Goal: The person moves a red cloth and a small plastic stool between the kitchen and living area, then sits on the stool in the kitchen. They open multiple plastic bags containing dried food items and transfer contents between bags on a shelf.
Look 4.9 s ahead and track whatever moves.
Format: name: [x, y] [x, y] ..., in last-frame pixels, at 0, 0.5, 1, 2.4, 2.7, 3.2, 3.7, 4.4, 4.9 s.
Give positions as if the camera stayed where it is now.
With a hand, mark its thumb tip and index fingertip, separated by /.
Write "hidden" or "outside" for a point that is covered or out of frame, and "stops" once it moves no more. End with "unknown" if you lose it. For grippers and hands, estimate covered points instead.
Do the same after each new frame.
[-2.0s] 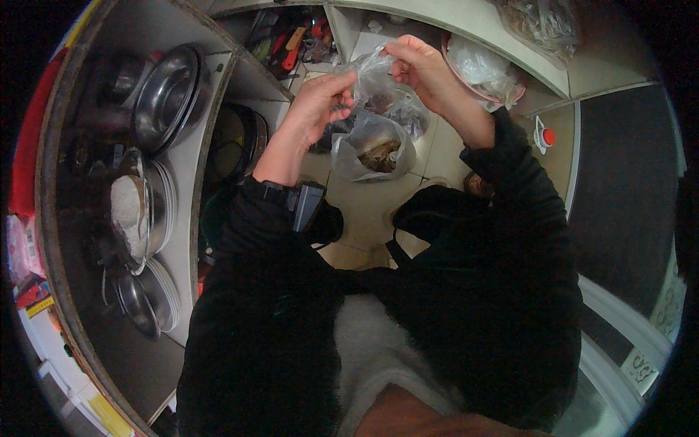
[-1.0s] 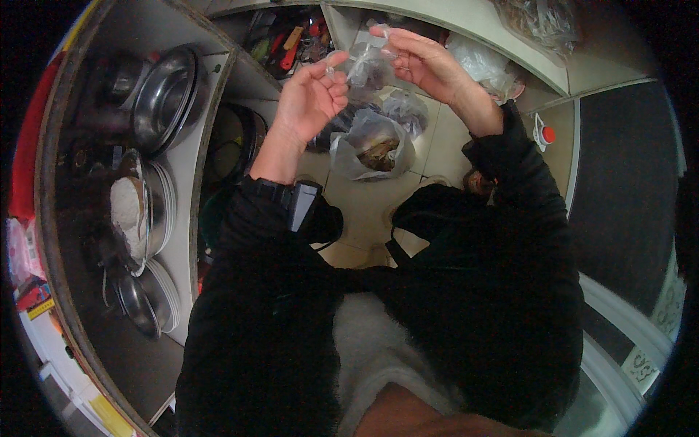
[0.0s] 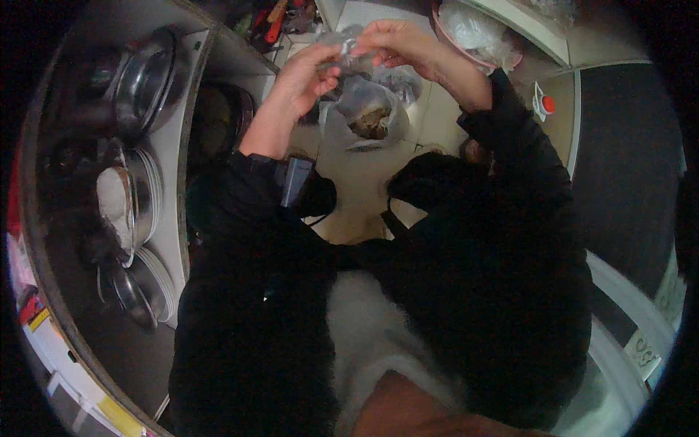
small clear plastic bag of dried spice: [352, 57] [350, 95] [361, 120] [367, 125] stops
translucent plastic bag of dried red chilies: [401, 85] [401, 85] [401, 85] [348, 18] [367, 18] outside [367, 10] [376, 16] outside
large grayish plastic bag with dark contents: [315, 107] [315, 107] [329, 81] [316, 78] stops
left hand: [333, 48]/[334, 52] [337, 72]/[335, 76] [332, 89]/[324, 85] outside outside outside outside outside outside
right hand: [364, 39]/[359, 44] [352, 74]/[364, 72] [374, 104]/[373, 93] outside outside outside outside outside outside

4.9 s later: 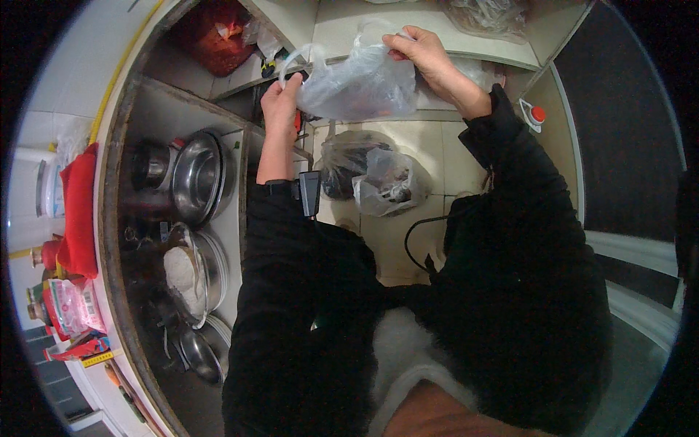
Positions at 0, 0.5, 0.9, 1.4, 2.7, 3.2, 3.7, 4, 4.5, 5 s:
translucent plastic bag of dried red chilies: [358, 87] [356, 96] [357, 89] [342, 98] [348, 95] [352, 114] [345, 98] [355, 97] [345, 101] [355, 87]
left hand: [297, 78]/[298, 81] [277, 78]/[290, 66] [319, 101]/[306, 65] [329, 129]/[298, 71] [308, 104]/[290, 78] [309, 109]/[295, 105] [294, 95]/[306, 90] [312, 88]/[323, 88] [287, 80]/[308, 75] [304, 87]/[290, 74]
right hand: [387, 40]/[391, 46] [411, 30]/[406, 42] [410, 23]/[369, 32] [394, 114]/[365, 63] [421, 22]/[379, 35] [375, 57]/[366, 68] [390, 58]/[378, 63] [396, 43]/[376, 47] [371, 73]/[369, 77] [393, 42]/[381, 48]

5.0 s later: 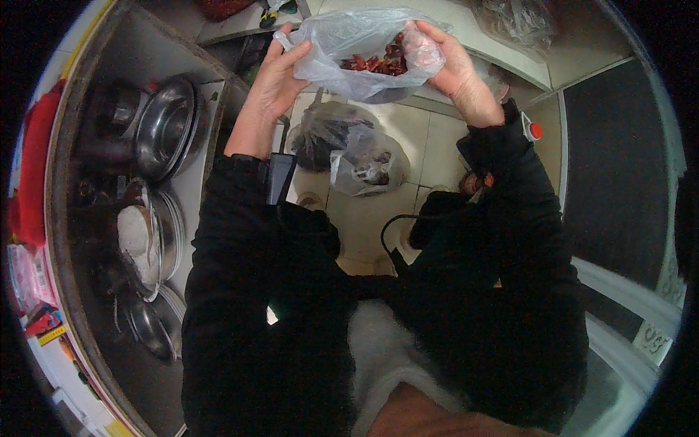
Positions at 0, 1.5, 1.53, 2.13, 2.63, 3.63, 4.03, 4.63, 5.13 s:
translucent plastic bag of dried red chilies: [366, 57] [352, 66] [352, 67] [354, 79] [379, 111] [385, 96] [383, 74] [363, 118] [374, 90]
left hand: [309, 44]/[294, 28] [282, 58]/[277, 34] [282, 61]/[280, 35] [316, 42]/[332, 42] [340, 47]/[360, 54] [355, 61]/[348, 72] [319, 41]/[347, 38] [352, 63]/[362, 66] [344, 58]/[344, 62]
right hand: [419, 23]/[405, 25] [419, 32]/[414, 39] [419, 31]/[415, 40] [388, 35]/[367, 30] [364, 75]/[343, 44] [415, 38]/[414, 46] [417, 36]/[403, 36] [370, 68]/[356, 62] [374, 63]/[382, 64]

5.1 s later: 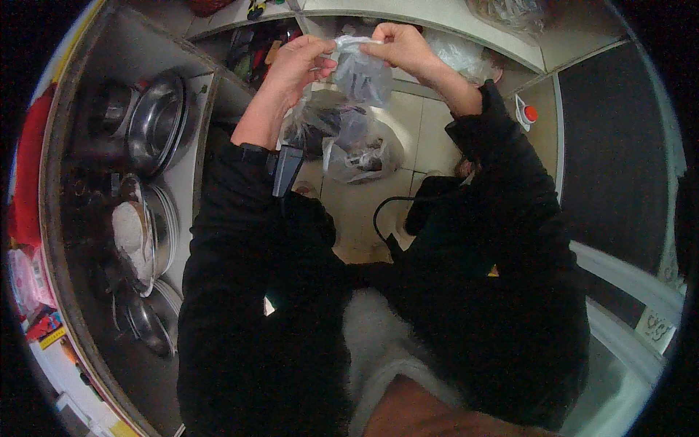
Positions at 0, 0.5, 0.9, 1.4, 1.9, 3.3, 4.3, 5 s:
translucent plastic bag of dried red chilies: [362, 74] [373, 79] [358, 78] [352, 108] [342, 127] [377, 85] [400, 101] [400, 101]
large grayish plastic bag with dark contents: [315, 123] [315, 123] [315, 123] [315, 123] [302, 125] [313, 119] [316, 123] [335, 118]
left hand: [331, 43]/[331, 48] [338, 47]/[340, 52] [316, 61]/[313, 60] [328, 100]/[325, 95] [329, 145]/[330, 142] [305, 109]/[290, 95] [322, 112]/[320, 108] [320, 98]/[322, 100]
right hand: [361, 48]/[370, 48] [389, 33]/[380, 39] [386, 26]/[370, 39] [370, 52]/[359, 68] [352, 83]/[346, 95] [361, 70]/[360, 69] [319, 99]/[320, 105] [332, 83]/[336, 91]

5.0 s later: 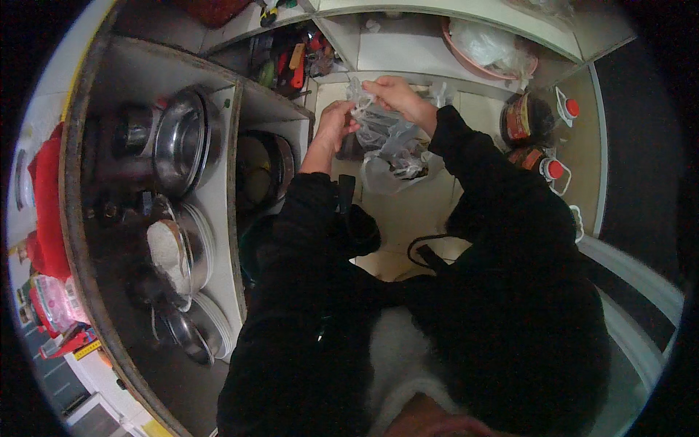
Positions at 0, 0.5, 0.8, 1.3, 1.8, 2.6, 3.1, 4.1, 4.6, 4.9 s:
large grayish plastic bag with dark contents: [367, 129] [361, 129] [354, 121] [365, 112] [369, 127] [364, 117] [365, 113] [356, 127] [361, 141] [358, 140]
left hand: [351, 102]/[353, 104] [328, 89]/[345, 97] [301, 98]/[318, 97] [313, 102]/[316, 101] [360, 111]/[355, 106] [324, 119]/[320, 125] [296, 92]/[304, 86] [304, 113]/[299, 96] [317, 126]/[308, 104] [325, 127]/[321, 104]
right hand: [362, 85]/[367, 94] [360, 100]/[364, 104] [366, 83]/[366, 90] [381, 52]/[380, 64] [338, 96]/[334, 104] [398, 84]/[397, 83] [384, 37]/[383, 36] [402, 140]/[399, 137] [396, 159]/[395, 154] [366, 134]/[367, 122]

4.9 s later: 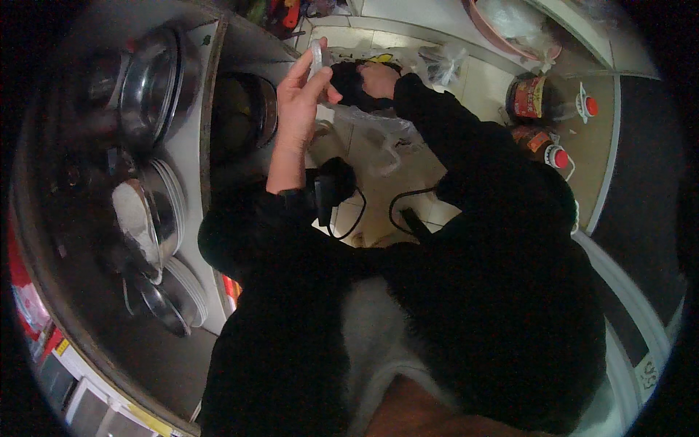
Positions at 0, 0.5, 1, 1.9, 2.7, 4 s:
large grayish plastic bag with dark contents: [366, 90] [359, 90] [367, 110] [368, 108] [374, 81] [382, 83]
dark bundle of dried seaweed: [352, 83] [351, 80] [365, 142] [376, 135] [363, 91] [363, 91]
bunch of red and white stick packets: hidden hidden [358, 96] [357, 97] [361, 90] [378, 64]
left hand: [327, 71]/[324, 45] [318, 67]/[311, 44] [316, 76]/[313, 56] [312, 79]/[307, 61] [321, 76]/[320, 56] [313, 77]/[312, 57]
right hand: [362, 87]/[364, 74] [368, 95]/[369, 75] [367, 116]/[366, 114] [374, 109]/[375, 104] [379, 96]/[384, 90] [404, 80]/[404, 69]

